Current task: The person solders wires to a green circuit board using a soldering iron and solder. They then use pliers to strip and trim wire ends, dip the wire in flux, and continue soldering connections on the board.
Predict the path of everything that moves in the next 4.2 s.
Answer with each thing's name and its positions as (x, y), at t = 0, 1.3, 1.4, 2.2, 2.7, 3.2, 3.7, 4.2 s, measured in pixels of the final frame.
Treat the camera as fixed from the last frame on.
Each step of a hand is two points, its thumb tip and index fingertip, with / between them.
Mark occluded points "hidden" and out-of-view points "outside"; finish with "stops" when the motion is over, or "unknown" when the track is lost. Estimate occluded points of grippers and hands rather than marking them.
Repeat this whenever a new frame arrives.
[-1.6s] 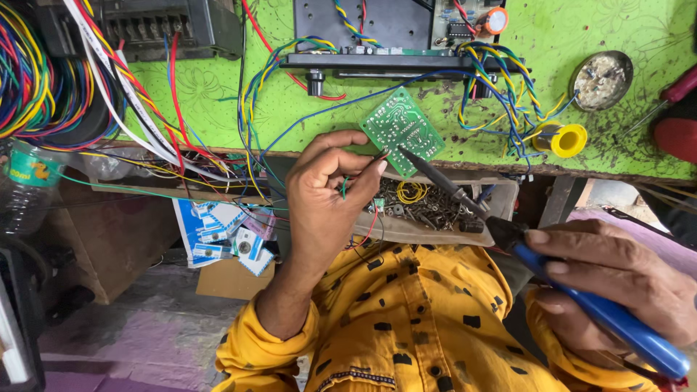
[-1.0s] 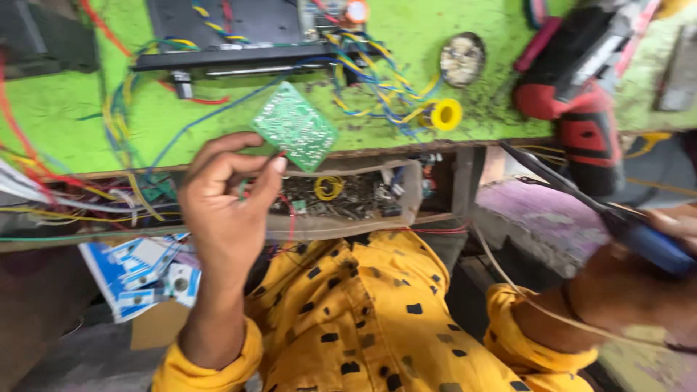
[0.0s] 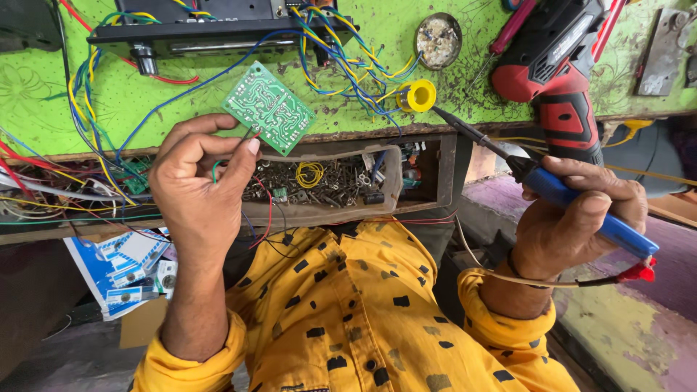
small green circuit board: (268, 108) (277, 109) (281, 111) (286, 119) (286, 120) (286, 120) (276, 110) (267, 106)
blue-handled soldering iron: (544, 183) (520, 215) (517, 219) (418, 195) (417, 193) (447, 205) (496, 200) (548, 195)
thin red, green and black wires: (225, 166) (234, 165) (234, 163) (239, 175) (239, 175) (239, 176) (223, 162) (208, 148)
left hand: (254, 143)/(244, 143) (259, 142)/(257, 138) (262, 144)/(258, 144) (269, 154)/(260, 154) (267, 153)/(258, 155) (267, 153)/(259, 156) (256, 145)/(246, 135) (213, 144)/(220, 130)

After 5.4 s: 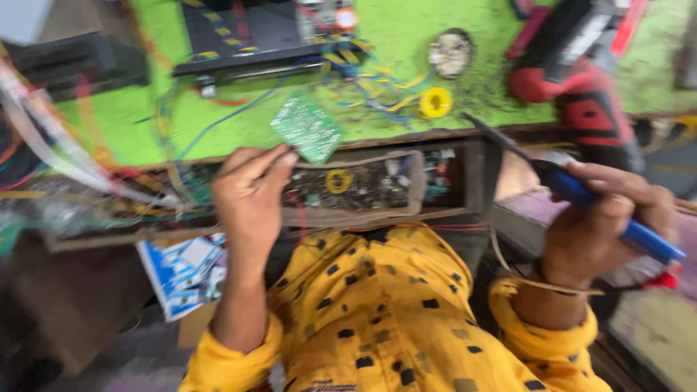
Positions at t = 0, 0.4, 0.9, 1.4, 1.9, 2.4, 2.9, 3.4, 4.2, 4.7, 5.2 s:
small green circuit board: (306, 127) (303, 128) (305, 127) (314, 127) (321, 131) stops
blue-handled soldering iron: (572, 187) (558, 185) (555, 180) (555, 207) (449, 177) (453, 179) (455, 178) (440, 180) (430, 202) (425, 197) (442, 200)
left hand: (291, 156)/(285, 142) (285, 153)/(280, 141) (288, 154)/(283, 145) (299, 150)/(297, 152) (304, 153)/(301, 153) (306, 154)/(303, 154) (302, 152)/(299, 157) stops
right hand: (620, 205)/(612, 191) (610, 204)/(602, 189) (607, 196)/(599, 183) (588, 209)/(627, 201) (486, 193)/(502, 164) (488, 192)/(503, 167) (495, 192)/(511, 166) (468, 190)/(478, 169) (439, 229)/(446, 199) (434, 213)/(449, 195) (458, 227)/(466, 194)

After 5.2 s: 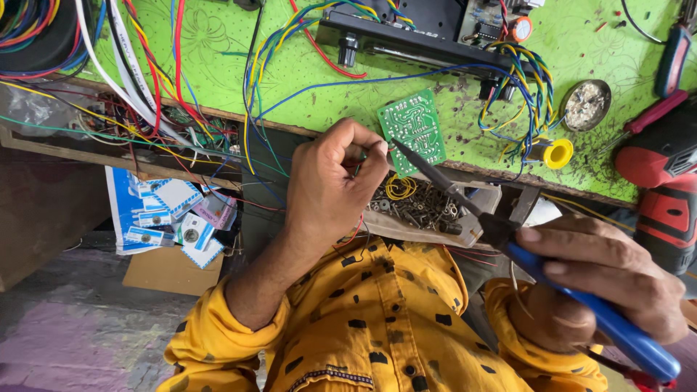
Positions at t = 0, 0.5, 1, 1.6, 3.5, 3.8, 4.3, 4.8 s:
small green circuit board: (412, 133) (409, 133) (388, 121) (378, 114) (400, 123) (400, 127) stops
blue-handled soldering iron: (531, 258) (589, 275) (632, 288) (615, 247) hidden (546, 255) (521, 254) (521, 253)
thin red, green and black wires: (355, 163) (356, 161) (334, 147) (324, 141) (341, 166) (345, 163) stops
left hand: (383, 147)/(374, 149) (383, 146)/(373, 150) (362, 130)/(356, 134) (318, 134)/(326, 128) (372, 151)/(364, 147) (377, 153)/(369, 152) stops
right hand: (547, 295)/(560, 262) (657, 311)/(654, 287) outside/(669, 308) (686, 284)/(647, 264) unknown

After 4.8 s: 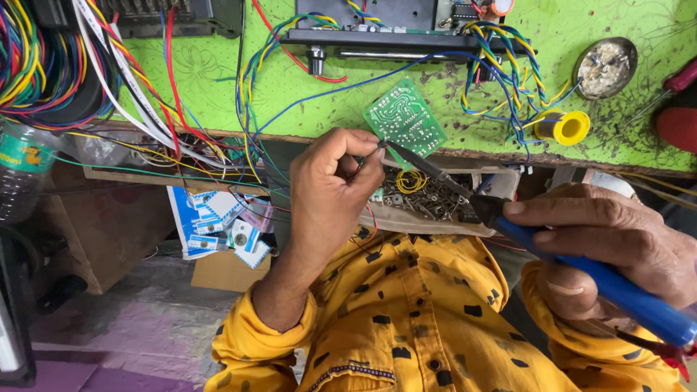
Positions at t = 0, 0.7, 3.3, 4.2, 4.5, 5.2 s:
small green circuit board: (405, 122) (404, 123) (411, 154) (479, 197) (477, 148) (358, 122)
blue-handled soldering iron: (536, 240) (550, 243) hidden hidden hidden hidden
thin red, green and black wires: (353, 166) (353, 166) (358, 180) (366, 218) (381, 202) (324, 28)
left hand: (380, 153)/(368, 151) (380, 153)/(367, 151) (394, 174)/(392, 165) (339, 231)/(332, 224) (352, 219)/(350, 206) outside
right hand: (542, 266)/(548, 239) (561, 282)/(559, 247) unknown

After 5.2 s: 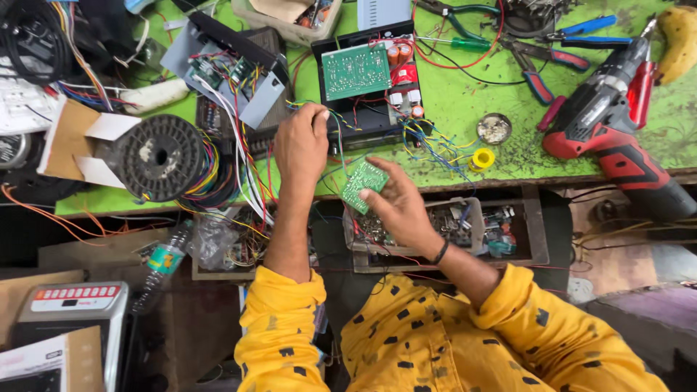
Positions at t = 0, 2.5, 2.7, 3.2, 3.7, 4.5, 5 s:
small green circuit board: (365, 185) (412, 226) stops
pliers with red and blue handles: (538, 64) hidden (413, 305) (378, 302) (375, 295) stops
thin red, green and black wires: (340, 142) (372, 260) (369, 262) (367, 258) (370, 257) (368, 252) (368, 251)
left hand: (325, 107)/(322, 108) (353, 272)/(361, 271) (352, 273)/(364, 271) (346, 277)/(362, 261) (346, 283)/(368, 266) (348, 279)/(366, 261) (347, 276)/(367, 255)
right hand: (360, 187)/(367, 149) (583, 170)/(554, 170) (437, 307)/(421, 327) (381, 326)/(390, 333) (388, 309)/(390, 323) (384, 306)/(396, 319) (382, 309)/(390, 319)

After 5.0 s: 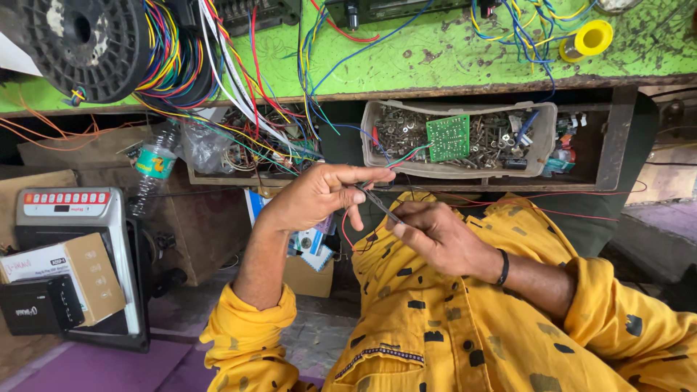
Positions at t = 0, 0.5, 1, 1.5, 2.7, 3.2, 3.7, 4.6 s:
small green circuit board: (448, 138) (447, 138) (430, 138) hidden (421, 219) (419, 229) (416, 215) (415, 248)
pliers with red and blue handles: (390, 213) (390, 215) (576, 138) outside hidden hidden hidden outside
thin red, green and black wires: (390, 167) (390, 170) (380, 160) (376, 150) (453, 207) (449, 210) (442, 207) (451, 221)
left hand: (363, 196)/(388, 171) (364, 203)/(387, 177) (351, 180)/(376, 161) (378, 135)/(404, 120) (427, 244)/(457, 209) (443, 225)/(440, 214) (429, 222)/(435, 214) (447, 234)/(437, 223)
right hand: (401, 230)/(408, 238) (398, 230)/(413, 240) (553, 153)/(573, 139) outside (477, 222)/(465, 208) (466, 225)/(459, 209) (461, 223)/(453, 211) (448, 216)/(456, 235)

